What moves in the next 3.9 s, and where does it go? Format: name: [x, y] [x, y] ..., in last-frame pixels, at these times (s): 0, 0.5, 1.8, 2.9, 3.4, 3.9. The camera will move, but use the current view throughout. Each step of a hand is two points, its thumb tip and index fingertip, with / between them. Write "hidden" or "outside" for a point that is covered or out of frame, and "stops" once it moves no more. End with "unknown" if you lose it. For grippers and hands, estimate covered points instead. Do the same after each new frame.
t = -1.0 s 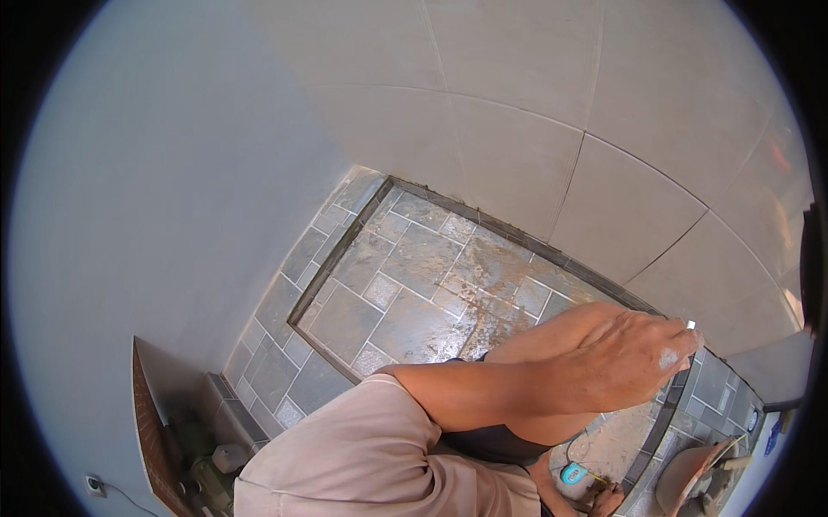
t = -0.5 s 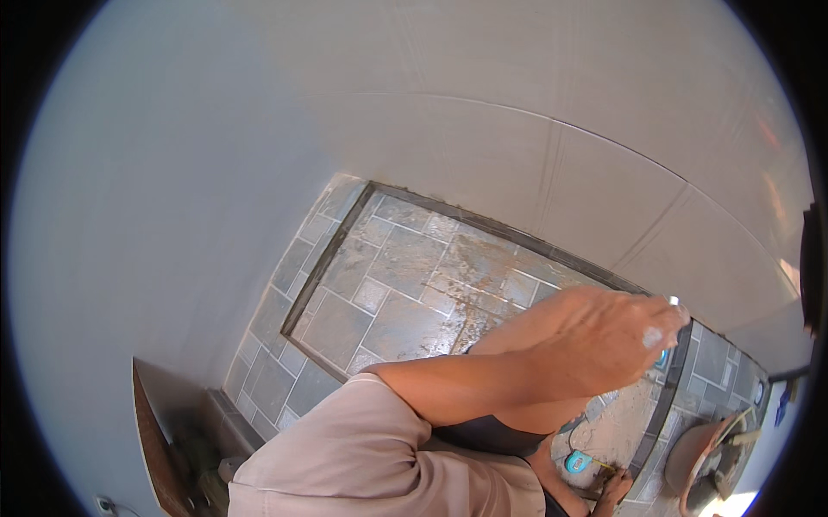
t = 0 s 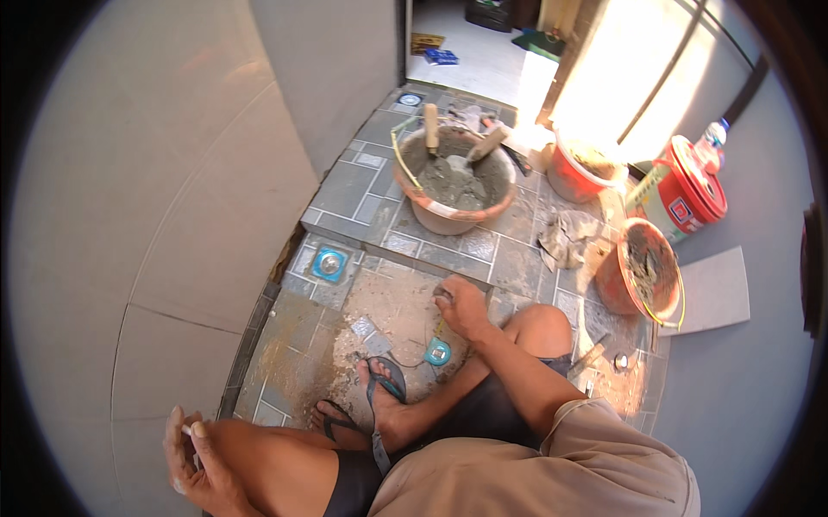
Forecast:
blue and pink tape measure: [437, 352] [437, 352] [437, 352] [627, 355] [597, 407] [604, 385]
white cigarette: [186, 429] [176, 425] [186, 402] hidden [224, 372] [297, 350]
left hand: [194, 425]/[176, 404] [180, 419]/[163, 404] [192, 399]/[175, 380] [216, 378]/[204, 356] [236, 372]/[221, 346] [301, 380]/[304, 355]
right hand: [439, 303]/[439, 293] [532, 239]/[561, 227] [433, 341]/[440, 331] [636, 353]/[622, 334] [605, 394]/[606, 401] [607, 383]/[612, 387]

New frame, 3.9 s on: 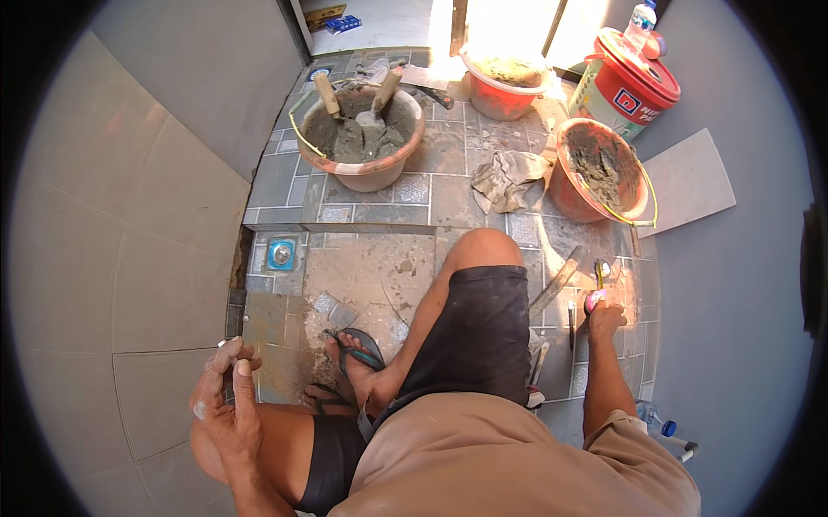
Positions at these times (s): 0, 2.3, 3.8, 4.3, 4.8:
black marker with white ends: [571, 324] [334, 299] [554, 277] [555, 249] [555, 249]
left hand: [234, 371]/[231, 349] [300, 353]/[300, 351] [168, 398]/[177, 396] [164, 403]/[143, 373] [187, 378]/[179, 359]
right hand: [597, 298]/[605, 301] [309, 313]/[317, 308] [546, 260]/[557, 261] [528, 260]/[530, 269] [520, 390]/[527, 382]

